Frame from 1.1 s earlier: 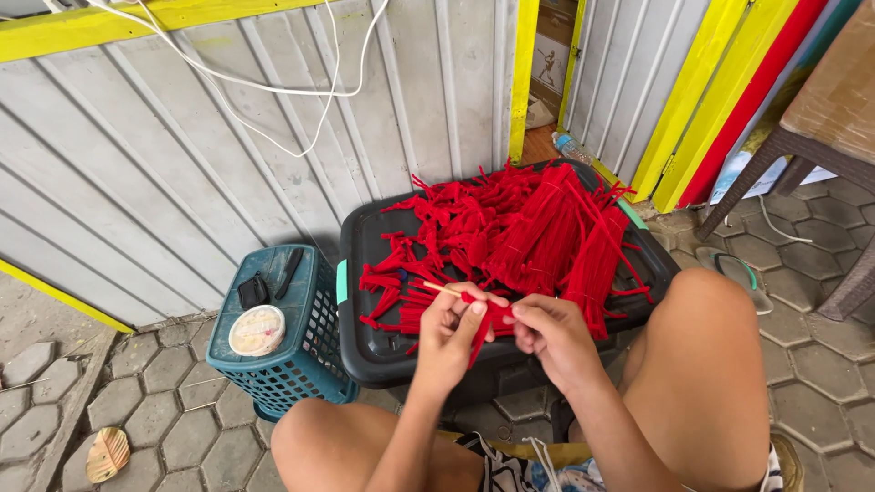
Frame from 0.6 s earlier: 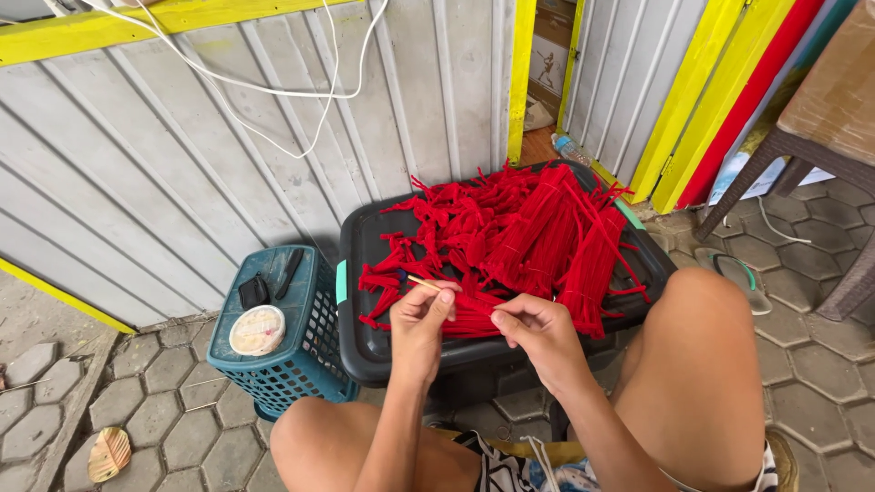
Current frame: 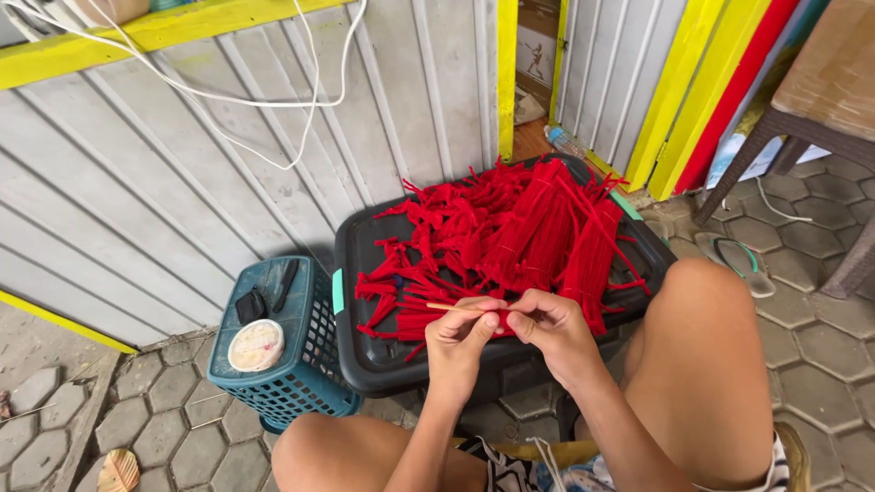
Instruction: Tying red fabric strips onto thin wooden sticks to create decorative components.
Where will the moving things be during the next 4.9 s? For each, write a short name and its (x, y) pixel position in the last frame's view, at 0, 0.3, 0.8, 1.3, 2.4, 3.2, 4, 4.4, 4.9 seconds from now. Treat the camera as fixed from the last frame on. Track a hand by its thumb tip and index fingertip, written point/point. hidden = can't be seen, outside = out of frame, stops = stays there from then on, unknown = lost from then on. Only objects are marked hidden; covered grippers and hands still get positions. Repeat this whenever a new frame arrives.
thin wooden stick: (468, 310) (469, 299) (487, 292) (505, 285) (406, 294) (436, 302) (440, 274) (531, 283) (521, 303)
red fuzzy strip: (500, 323) (496, 310) (495, 312) (493, 296) hidden hidden hidden hidden hidden
left hand: (495, 317)/(498, 309) (485, 310)/(476, 287) (487, 314)/(488, 298) (480, 310)/(483, 302) (388, 315)/(393, 313) (419, 318)/(420, 320) (426, 300)/(429, 299) (482, 322)/(483, 315) (476, 337)/(472, 313)
right hand: (507, 316)/(513, 328) (514, 304)/(510, 297) (506, 308)/(505, 289) (491, 312)/(491, 297) (471, 291)/(478, 282) (610, 304)/(608, 254) (516, 287)/(535, 244) (525, 280)/(512, 284) (517, 314)/(518, 312)

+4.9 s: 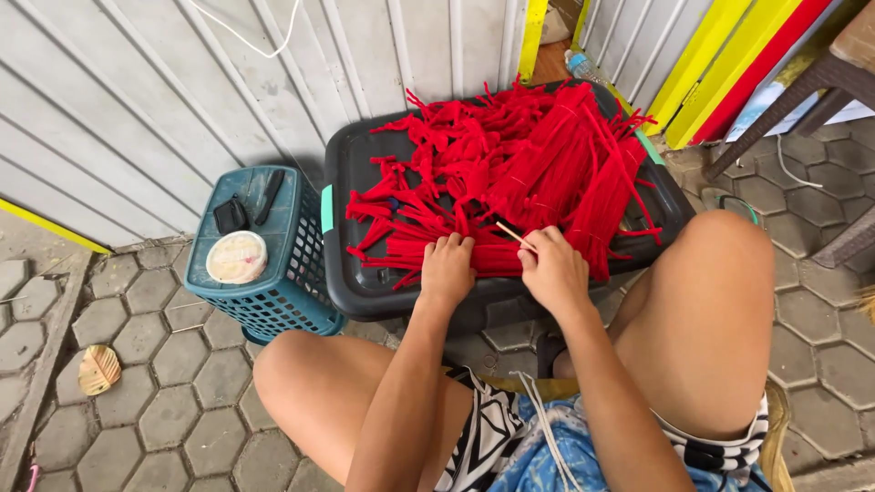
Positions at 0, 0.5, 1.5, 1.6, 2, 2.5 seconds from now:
thin wooden stick: (526, 243) (529, 245) (460, 286) (452, 294) (466, 303) (578, 251)
red fuzzy strip: hidden hidden (380, 232) (393, 229) (420, 275) (444, 292)
left hand: (472, 273)/(471, 248) (478, 269)/(470, 246) (369, 207)/(409, 193) (343, 215)/(383, 197) (366, 208)/(394, 205) (400, 212)/(427, 206)
right hand: (521, 254)/(522, 252) (521, 252)/(521, 247) (456, 290)/(459, 298) (448, 299)/(451, 313) (460, 311)/(465, 319) (565, 261)/(560, 224)

